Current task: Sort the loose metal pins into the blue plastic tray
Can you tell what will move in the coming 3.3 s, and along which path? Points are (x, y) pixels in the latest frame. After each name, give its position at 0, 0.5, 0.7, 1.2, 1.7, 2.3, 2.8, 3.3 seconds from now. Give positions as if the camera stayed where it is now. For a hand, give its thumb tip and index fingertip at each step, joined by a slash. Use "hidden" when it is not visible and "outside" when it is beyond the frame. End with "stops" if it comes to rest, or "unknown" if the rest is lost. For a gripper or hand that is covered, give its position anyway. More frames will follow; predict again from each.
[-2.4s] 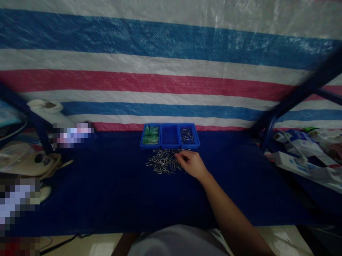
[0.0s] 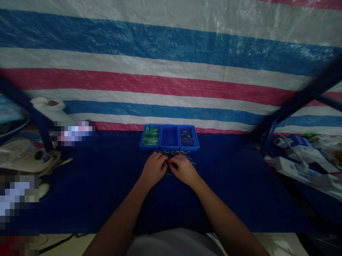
left hand: (164, 162)/(167, 163) (164, 161)/(168, 160) (164, 161)/(168, 159) (163, 161)/(168, 158) (163, 157)/(165, 154) (164, 156)/(168, 153) (165, 157)/(168, 153) (167, 158)/(169, 157)
right hand: (171, 165)/(169, 166) (171, 164)/(169, 166) (171, 164)/(169, 166) (171, 165)/(169, 166) (172, 159)/(170, 155) (172, 157)/(170, 156) stops

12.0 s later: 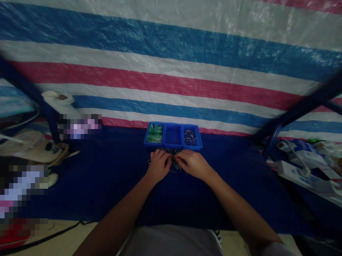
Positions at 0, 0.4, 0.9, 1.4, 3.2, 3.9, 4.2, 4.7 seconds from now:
left hand: (170, 158)/(172, 158) (172, 160)/(174, 158) (172, 160)/(174, 160) (172, 160)/(173, 160) (172, 160)/(175, 158) (195, 222)/(208, 242) (170, 170)/(184, 168) (174, 157)/(178, 154)

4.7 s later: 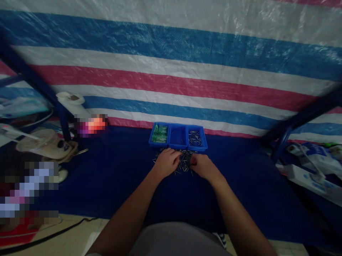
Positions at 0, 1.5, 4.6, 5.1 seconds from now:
left hand: (178, 157)/(182, 155) (184, 158)/(186, 158) (179, 155)/(180, 157) (185, 166)/(186, 162)
right hand: (194, 165)/(191, 163) (188, 159)/(191, 152) unknown

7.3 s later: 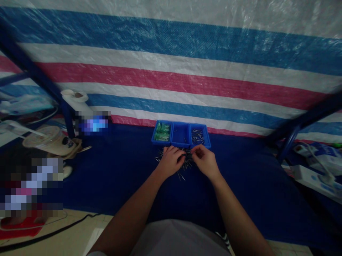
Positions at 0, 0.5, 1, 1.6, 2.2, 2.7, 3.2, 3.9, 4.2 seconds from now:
left hand: (184, 157)/(186, 155) (179, 149)/(179, 149) (178, 150)/(180, 150) (178, 152)/(179, 150) (177, 151)/(178, 150) (177, 151)/(177, 151) stops
right hand: (193, 153)/(192, 152) (187, 152)/(188, 152) (182, 148)/(183, 148) (186, 150)/(183, 149) (185, 149)/(182, 151) unknown

